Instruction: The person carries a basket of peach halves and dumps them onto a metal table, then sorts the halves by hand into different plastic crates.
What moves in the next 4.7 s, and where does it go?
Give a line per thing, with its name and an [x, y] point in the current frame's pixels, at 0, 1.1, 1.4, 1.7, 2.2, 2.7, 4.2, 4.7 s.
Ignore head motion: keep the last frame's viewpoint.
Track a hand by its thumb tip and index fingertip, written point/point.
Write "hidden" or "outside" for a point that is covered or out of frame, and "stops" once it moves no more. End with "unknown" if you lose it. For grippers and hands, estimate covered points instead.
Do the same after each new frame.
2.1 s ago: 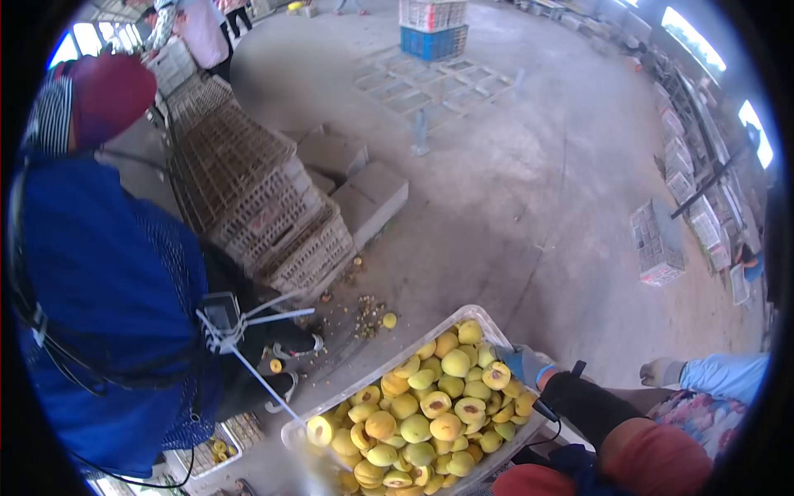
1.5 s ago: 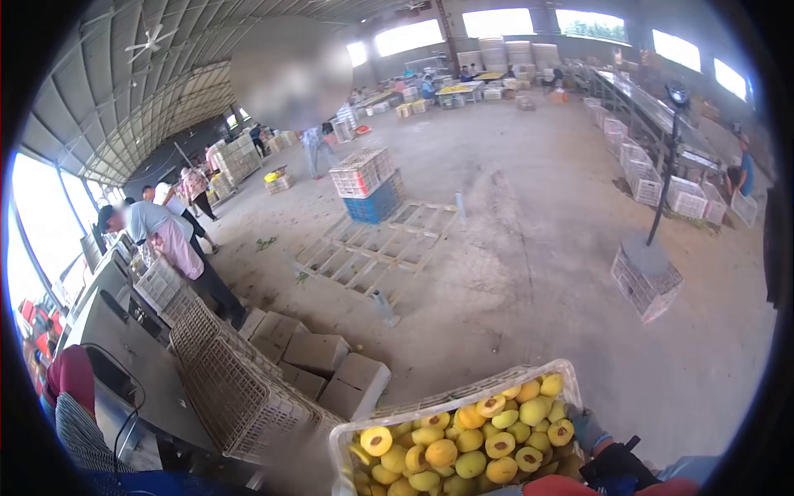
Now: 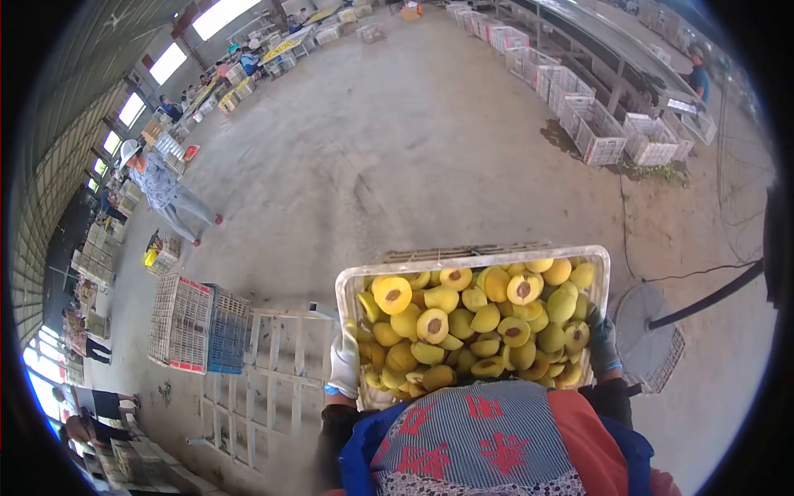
beige plastic crate with green mark: [471, 325] [385, 68] [376, 52] [385, 38] [383, 22] [387, 16] [382, 1] outside
heap of yellow peach halves with pits: [471, 325] [385, 68] [377, 52] [385, 39] [383, 23] [387, 16] [382, 1] outside
left hand: [347, 328]/[364, 336] [332, 74]/[339, 84] [334, 56]/[341, 65] [347, 42]/[350, 47] [353, 25]/[357, 31] [362, 17]/[365, 21] [366, 4]/[367, 6] outside
right hand: [595, 311]/[586, 309] [446, 60]/[444, 66] [426, 43]/[426, 47] [429, 32]/[430, 37] [418, 17]/[418, 20] [416, 12]/[416, 14] outside outside

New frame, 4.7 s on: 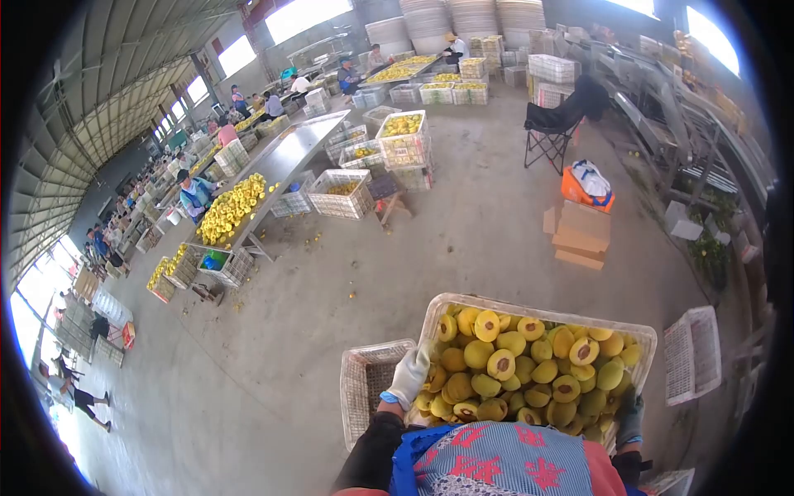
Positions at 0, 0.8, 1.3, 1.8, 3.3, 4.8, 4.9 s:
beige plastic crate with green mark: [533, 372] [524, 135] [501, 87] [488, 59] [416, 46] [352, 61] [348, 62]
heap of yellow peach halves with pits: [531, 372] [522, 135] [501, 88] [487, 60] [416, 46] [353, 60] [349, 61]
left hand: [425, 348]/[425, 349] [465, 117]/[465, 130] [454, 80]/[455, 90] [452, 57]/[450, 62] [394, 46]/[394, 52] [339, 66]/[340, 71] [334, 67]/[336, 71]
right hand: [632, 388]/[623, 393] [593, 150]/[592, 156] [555, 91]/[556, 96] [528, 60]/[528, 64] [444, 38]/[444, 40] [364, 49]/[365, 51] [361, 50]/[362, 52]

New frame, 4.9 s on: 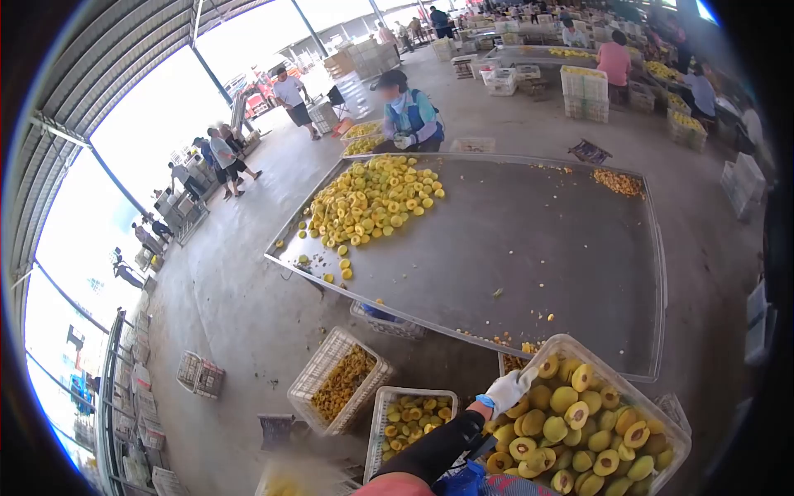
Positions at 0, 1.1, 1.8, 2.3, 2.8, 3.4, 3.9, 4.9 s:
beige plastic crate with green mark: [581, 424] [557, 317] [558, 316] [562, 280] [558, 229] [557, 204] [546, 211] [541, 236]
heap of yellow peach halves with pits: [578, 429] [562, 319] [558, 316] [559, 289] [559, 235] [559, 215] [548, 221] [544, 254]
left hand: [530, 374]/[523, 380] [506, 261]/[498, 268] [507, 248]/[501, 257] [501, 228]/[494, 235] [501, 186]/[501, 194] [555, 239]/[553, 236] [551, 234]/[551, 233] [550, 290]/[551, 290]
right hand: [666, 453]/[661, 453] [635, 308]/[630, 312] [636, 299]/[632, 305] [629, 270]/[626, 278] [622, 224]/[620, 230] [586, 179]/[593, 172] [567, 176]/[567, 174] [572, 199]/[573, 189]

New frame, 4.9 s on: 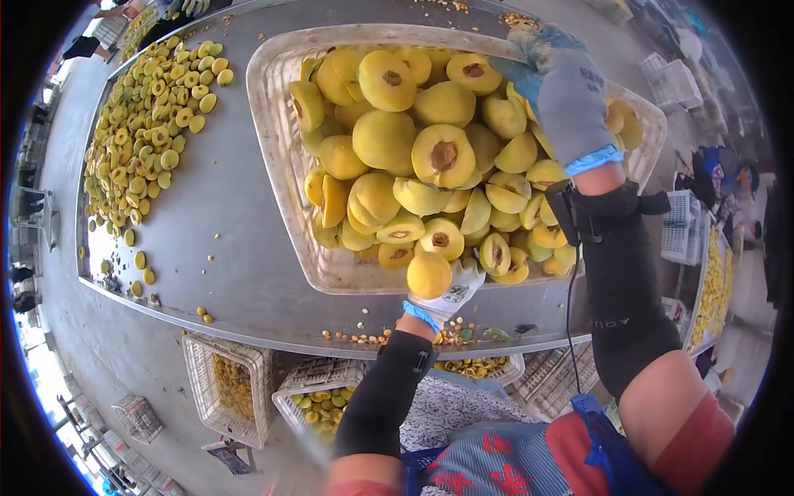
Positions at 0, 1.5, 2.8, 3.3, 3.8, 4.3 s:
beige plastic crate with green mark: [440, 161] [496, 102] [434, 131] [508, 207] [529, 177] [519, 172]
heap of yellow peach halves with pits: [434, 167] [455, 275] stops
left hand: [465, 270]/[466, 272] [347, 51]/[323, 46] [358, 232]/[407, 208] [377, 342]/[398, 285] [355, 242]/[383, 208] [378, 260]/[367, 250]
right hand: [537, 83]/[542, 58] [611, 84]/[603, 95] [509, 50]/[516, 43] [566, 118]/[587, 104] [583, 171]/[602, 157] [579, 183]/[587, 158]

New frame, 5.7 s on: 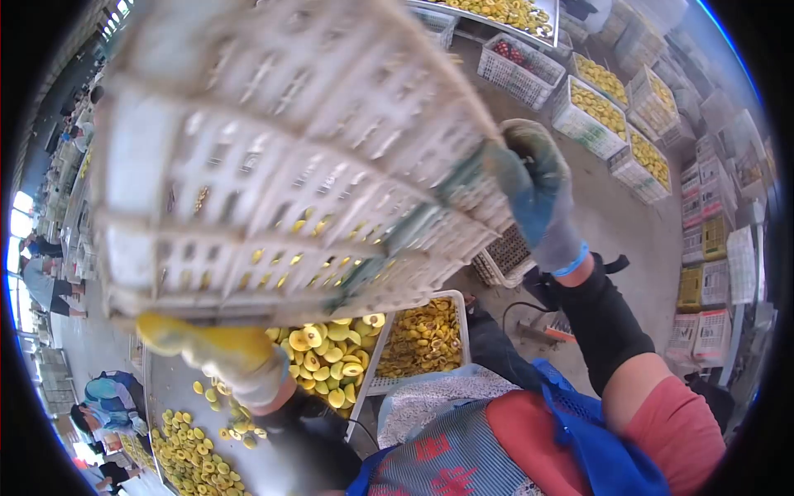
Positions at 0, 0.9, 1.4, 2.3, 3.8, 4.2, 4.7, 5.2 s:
beige plastic crate with green mark: [298, 174] [502, 186] [498, 228] hidden hidden hidden hidden hidden
white crate of pitted peach halves: [553, 495] [553, 495] [553, 495] [553, 495] [556, 484] [553, 479] [558, 484] [566, 482]
left hand: [248, 297]/[269, 300] [518, 236]/[515, 238] [476, 277]/[475, 281] [565, 441]/[563, 432] [584, 453]/[579, 449] [588, 457]/[582, 452] [587, 455]/[578, 455] [595, 459]/[590, 458]
right hand: [489, 157]/[498, 133] [554, 218]/[554, 215] [548, 256]/[549, 258] [450, 403]/[450, 401] outside outside outside outside

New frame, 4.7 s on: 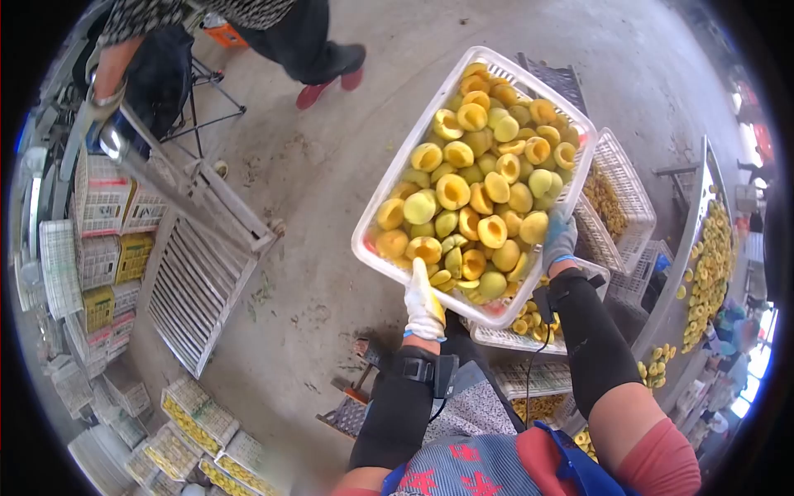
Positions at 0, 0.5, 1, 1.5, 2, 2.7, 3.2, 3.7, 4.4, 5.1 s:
white crate of pitted peach halves: [475, 188] [473, 203] [449, 250] [430, 266] [383, 301] [389, 267] [386, 269] [392, 268] [374, 262] [384, 264]
left hand: [414, 259]/[426, 255] [409, 262]/[420, 267] [341, 305]/[352, 304] [350, 291]/[356, 294] [293, 298]/[296, 301] [323, 233]/[301, 226] [321, 278]/[310, 274] [353, 314]/[335, 311] [325, 295]/[322, 292] [329, 288]/[317, 286]
right hand: [555, 205]/[551, 205] [550, 213]/[546, 210] [515, 306]/[517, 316] [528, 204]/[530, 204] [470, 288]/[472, 288] [455, 288]/[452, 292] [454, 288]/[453, 292] [447, 286]/[449, 296] [451, 286]/[449, 290] [451, 287]/[447, 296]

